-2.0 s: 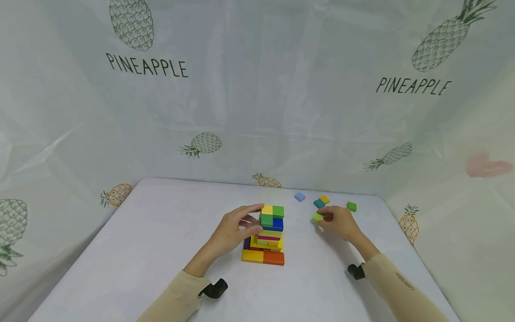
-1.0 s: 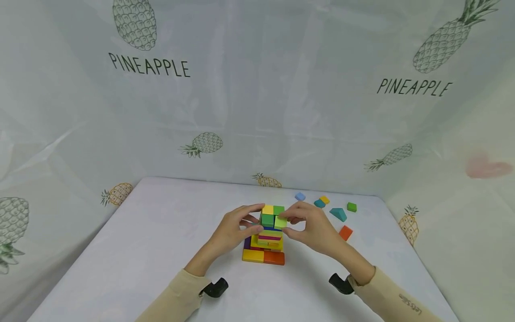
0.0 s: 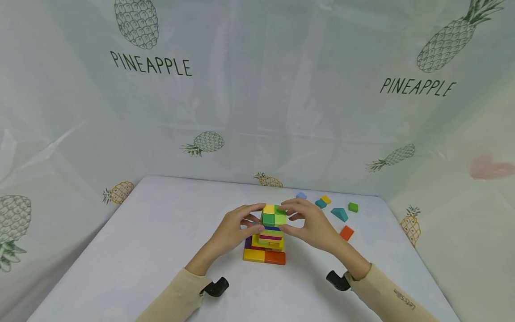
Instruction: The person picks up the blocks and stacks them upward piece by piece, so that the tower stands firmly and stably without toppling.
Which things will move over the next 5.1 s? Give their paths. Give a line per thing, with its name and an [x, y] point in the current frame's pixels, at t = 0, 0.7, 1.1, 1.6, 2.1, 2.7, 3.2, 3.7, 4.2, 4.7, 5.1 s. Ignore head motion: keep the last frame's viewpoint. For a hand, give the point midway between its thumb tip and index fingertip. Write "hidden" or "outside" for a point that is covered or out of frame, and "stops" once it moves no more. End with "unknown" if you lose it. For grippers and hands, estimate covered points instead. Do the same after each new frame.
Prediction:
green square block: [353, 207] [353, 207] [353, 207] [353, 207] [353, 207] [353, 207] [354, 206] [350, 200] [297, 202] [272, 206] [271, 207]
right hand: [281, 222] [281, 223] [280, 223] [280, 223] [298, 218] [356, 205] [358, 209] [353, 203] [298, 204] [272, 210] [272, 211]

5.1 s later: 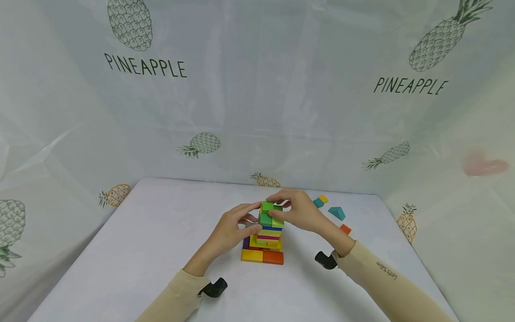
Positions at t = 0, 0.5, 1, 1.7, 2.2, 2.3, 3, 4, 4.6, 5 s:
teal square block: [318, 202] [318, 202] [318, 202] [318, 202] [316, 202] [316, 202] [311, 207] [278, 208] stops
right hand: [269, 211] [267, 210] [281, 201] [321, 203] [321, 205] [321, 205] [315, 209] [280, 211] [280, 216] [280, 216]

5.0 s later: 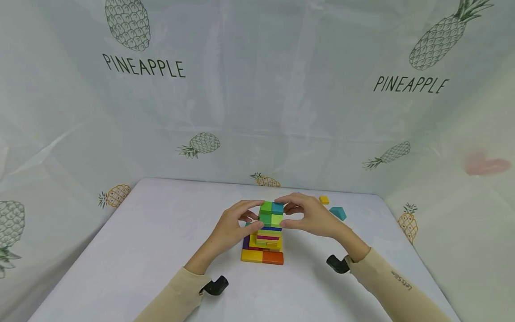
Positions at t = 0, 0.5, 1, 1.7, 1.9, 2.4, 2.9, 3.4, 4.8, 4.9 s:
yellow square block: [324, 199] [324, 199] [324, 199] [324, 199] [322, 199] [318, 201] [300, 201] [277, 217] [265, 217] [265, 217]
right hand: [279, 216] [280, 218] [286, 210] [326, 199] [325, 201] [321, 202] [302, 206] [279, 222] [269, 226] [269, 226]

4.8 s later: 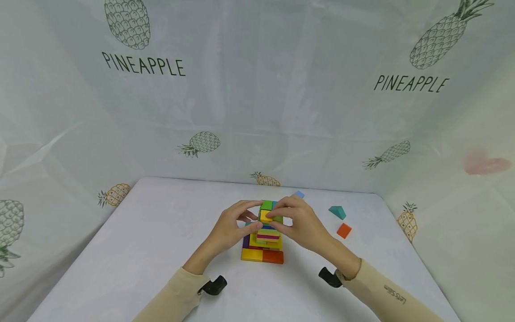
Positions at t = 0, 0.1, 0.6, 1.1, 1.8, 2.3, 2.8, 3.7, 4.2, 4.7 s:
light blue square block: [299, 194] [299, 194] [299, 194] [299, 194] [299, 194] [298, 194] [298, 196] [298, 195] [285, 216] [280, 216]
right hand: [270, 225] [269, 225] [269, 224] [273, 218] [305, 192] [301, 195] [301, 198] [302, 198] [289, 221] [284, 222]

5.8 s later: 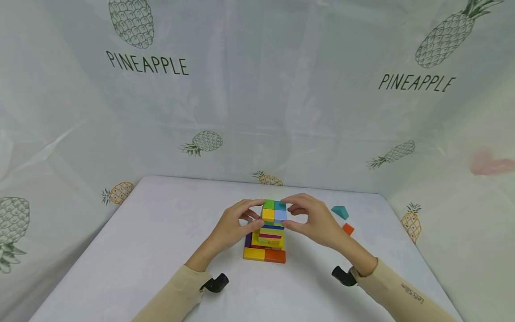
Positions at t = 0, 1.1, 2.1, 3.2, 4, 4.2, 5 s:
teal triangular block: [340, 212] [340, 212] [299, 193] hidden [273, 202] stops
right hand: [283, 216] [345, 207] [306, 196] unknown

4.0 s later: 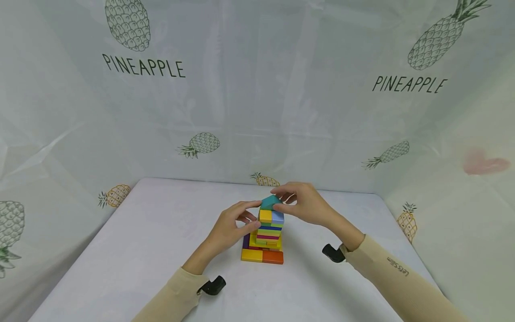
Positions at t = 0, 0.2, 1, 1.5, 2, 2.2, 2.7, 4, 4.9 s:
orange triangular block: [344, 231] [344, 231] [344, 231] [344, 231] [340, 232] [338, 233] [312, 214] [275, 213] [273, 212]
right hand: [274, 204] [279, 201] [345, 224] [352, 231] [348, 234] [346, 235] [319, 219] [282, 218] [276, 213]

